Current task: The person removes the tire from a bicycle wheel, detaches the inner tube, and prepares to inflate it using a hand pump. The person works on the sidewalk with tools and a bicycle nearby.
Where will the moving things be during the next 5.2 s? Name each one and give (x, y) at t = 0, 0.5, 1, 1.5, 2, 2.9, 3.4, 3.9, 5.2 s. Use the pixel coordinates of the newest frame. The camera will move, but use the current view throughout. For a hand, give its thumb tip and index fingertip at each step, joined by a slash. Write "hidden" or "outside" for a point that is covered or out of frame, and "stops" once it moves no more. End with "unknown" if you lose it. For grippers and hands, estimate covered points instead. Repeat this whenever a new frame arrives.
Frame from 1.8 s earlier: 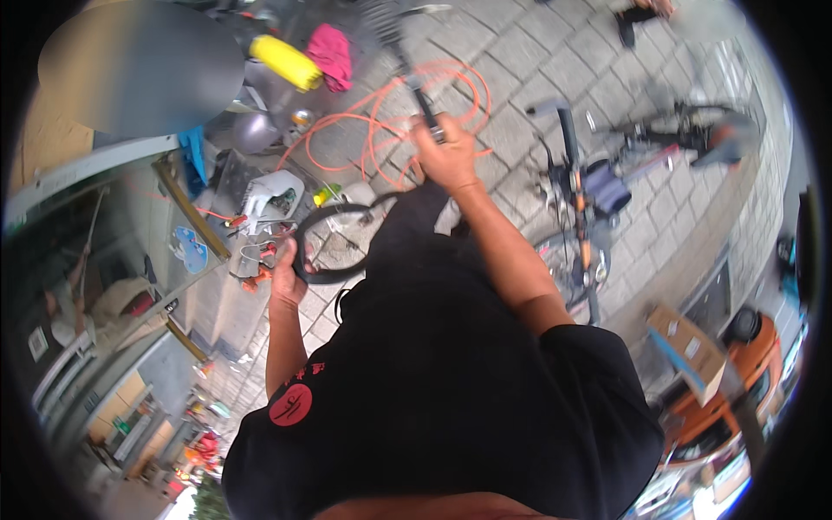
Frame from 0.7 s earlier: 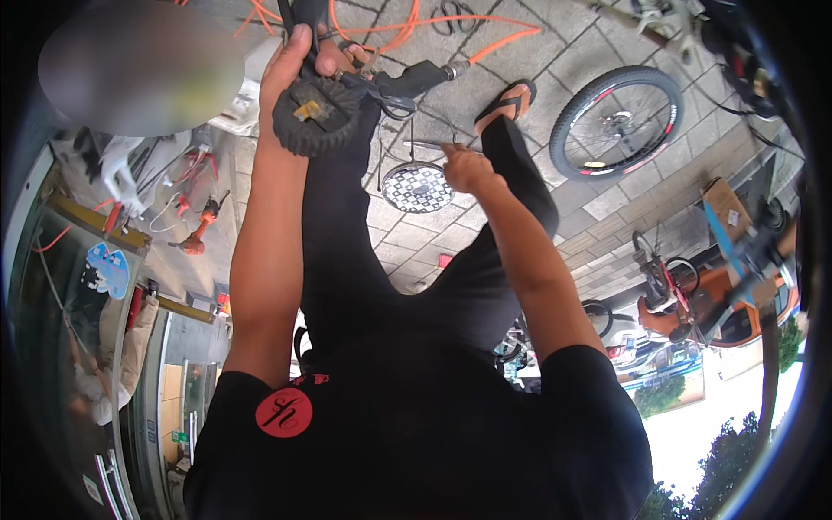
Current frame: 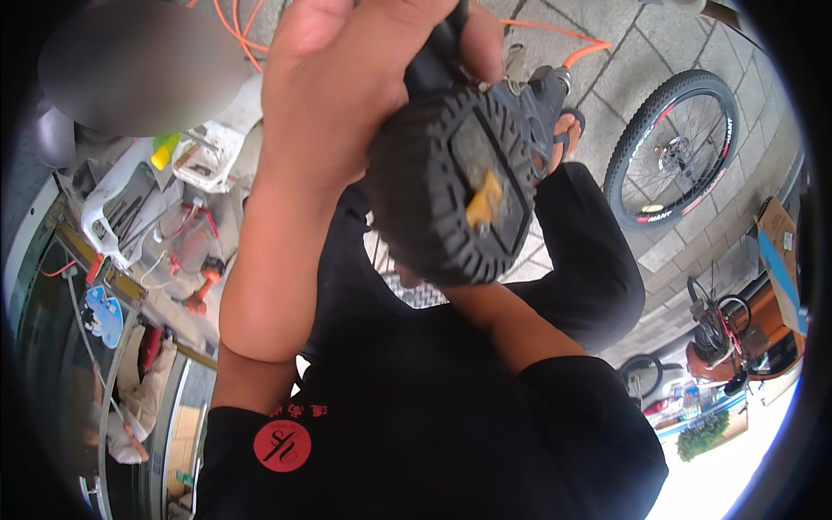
black rubber inner tube: (435, 58) (279, 103) (449, 87) (412, 77) (361, 122) (359, 107) (392, 151) (403, 180) (408, 43)
tire inflator with round gauge and orange hose: (481, 162) (426, 192) (488, 194) (707, 104) (496, 261) (502, 257) (495, 253) (496, 262) (549, 99)
left hand: outside (479, 166)/(468, 140) (523, 178)/(524, 132) outside/(442, 44) (293, 20)/(392, 26) (308, 23)/outside (331, 120)/(478, 37) (353, 141)/(479, 47) (510, 106)/(481, 34)
right hand: (406, 285)/(402, 275) (512, 166)/(525, 151) (656, 91)/(603, 66) (705, 168)/(651, 101) (509, 126)/(470, 100) (495, 107)/(461, 113) (521, 109)/(466, 120) (528, 119)/(470, 136) (514, 111)/(622, 42)

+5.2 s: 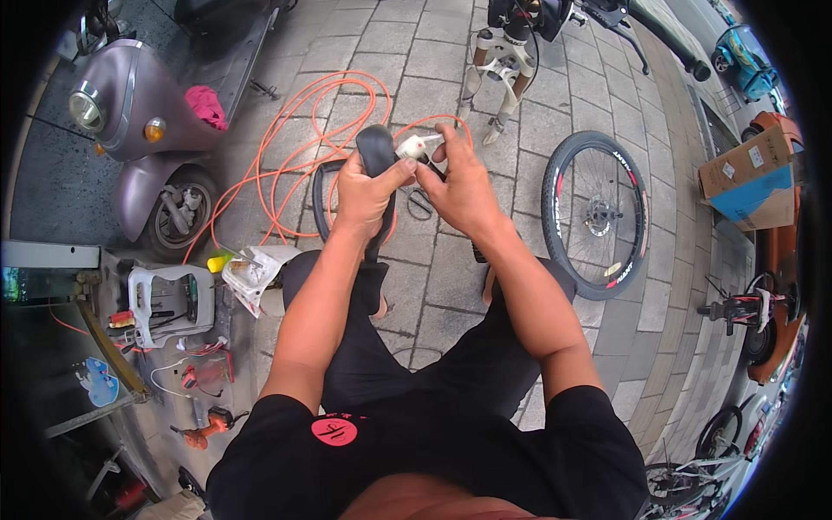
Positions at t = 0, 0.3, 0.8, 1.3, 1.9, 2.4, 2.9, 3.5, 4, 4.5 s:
black rubber inner tube: (374, 151) (366, 149) (364, 157) (362, 157) (326, 192) (304, 202) (309, 204) (310, 157) (319, 150) (340, 200)
tire inflator with round gauge and orange hose: (429, 162) (458, 249) (443, 245) (423, 247) (395, 232) (372, 236) (383, 216) (406, 178) (424, 171) (428, 189)
left hand: (410, 161)/(396, 146) (405, 157)/(389, 146) (400, 160)/(382, 145) (399, 160)/(378, 144) (325, 146)/(314, 135) (263, 142)/(266, 143) (269, 136)/(274, 142) (232, 77)/(233, 75) (229, 65)/(236, 55) (292, 143)/(294, 139)
right hand: (417, 171)/(442, 127) (406, 177)/(429, 132) (402, 186)/(422, 142) (398, 190)/(410, 169) (419, 244)/(401, 210) (421, 251)/(398, 211) (409, 238)/(420, 229) (404, 213)/(409, 213) (413, 211)/(414, 207) (414, 226)/(420, 236)

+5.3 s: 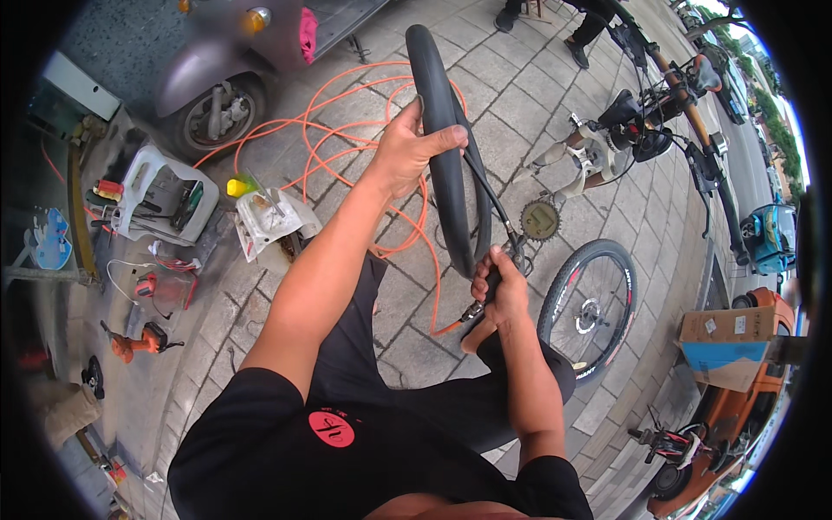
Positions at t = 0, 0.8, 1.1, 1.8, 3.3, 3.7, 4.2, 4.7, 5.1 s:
black rubber inner tube: (447, 175) (397, 199) (388, 193) (395, 198) (462, 136) (482, 150) (481, 153) (329, 75) outside
tire inflator with round gauge and orange hose: (523, 237) (517, 236) (492, 242) (484, 246) (467, 271) (487, 309) (495, 329) (501, 314) (465, 224)
left hand: (467, 132)/(455, 111) (406, 115)/(397, 121) (396, 109)/(389, 117) (413, 119)/(402, 119) (465, 188)/(468, 163) (479, 216)/(484, 185) (481, 217)/(482, 188) (372, 161)/(362, 102) (415, 317)/(368, 206)
right hand: (497, 248)/(490, 264) (475, 252)/(462, 263) (453, 261)/(449, 282) (447, 267)/(445, 290) (475, 225)/(470, 222) (479, 203)/(456, 211) (485, 204)/(467, 212) (487, 206)/(488, 203) (443, 171)/(445, 163)

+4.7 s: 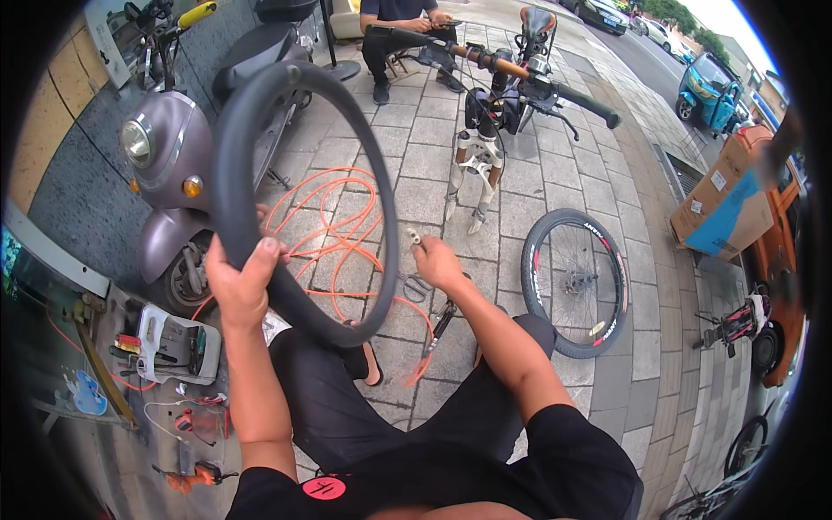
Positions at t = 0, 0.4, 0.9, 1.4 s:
black rubber inner tube: (237, 208) (193, 183) (255, 233) (356, 328)
tire inflator with round gauge and orange hose: (446, 312) (400, 268) (435, 292) (395, 298)
left hand: (272, 240)/(261, 215) (305, 296)/(257, 249) (326, 275)/(297, 238) (264, 291)/(274, 254)
right hand: (415, 247)/(418, 245) (375, 241)/(376, 235) (435, 274)/(442, 280) (521, 272)/(511, 278)

